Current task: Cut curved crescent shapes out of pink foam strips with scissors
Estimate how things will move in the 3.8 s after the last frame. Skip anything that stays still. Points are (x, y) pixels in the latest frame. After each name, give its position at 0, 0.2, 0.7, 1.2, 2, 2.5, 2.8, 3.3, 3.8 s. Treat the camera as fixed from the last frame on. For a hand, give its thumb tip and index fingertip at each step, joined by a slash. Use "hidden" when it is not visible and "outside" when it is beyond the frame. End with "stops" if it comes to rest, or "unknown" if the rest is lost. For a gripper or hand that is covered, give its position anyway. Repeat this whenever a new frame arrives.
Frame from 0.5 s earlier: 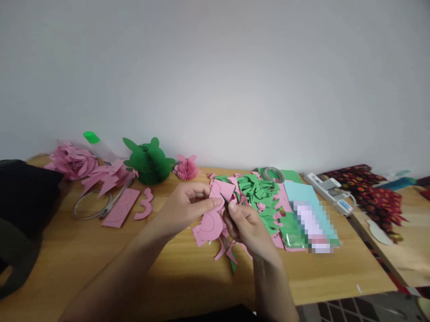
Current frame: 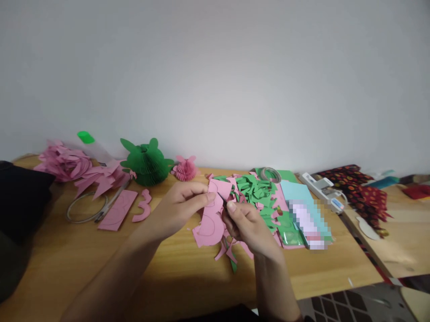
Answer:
pink foam strip with drawn curves: (213, 215) (212, 212) (216, 211) (221, 216) (223, 213) (223, 211) (221, 212) (213, 211) (213, 214)
scissors: (226, 206) (224, 203) (225, 198) (227, 196) (227, 195) (227, 194) (227, 196) (224, 197) (224, 200)
left hand: (215, 195)/(206, 211) (214, 195)/(206, 210) (216, 196)/(208, 211) (223, 198)/(215, 215) (223, 196)/(218, 212) (222, 193)/(217, 211) (220, 195)/(214, 208) (214, 187)/(206, 206) (215, 190)/(209, 207)
right hand: (228, 201)/(235, 231) (226, 200)/(232, 231) (223, 196)/(230, 224) (226, 194)/(231, 225) (226, 195)/(226, 223) (222, 196)/(224, 222) (224, 195)/(229, 221) (224, 195)/(228, 229) (225, 194)/(228, 229)

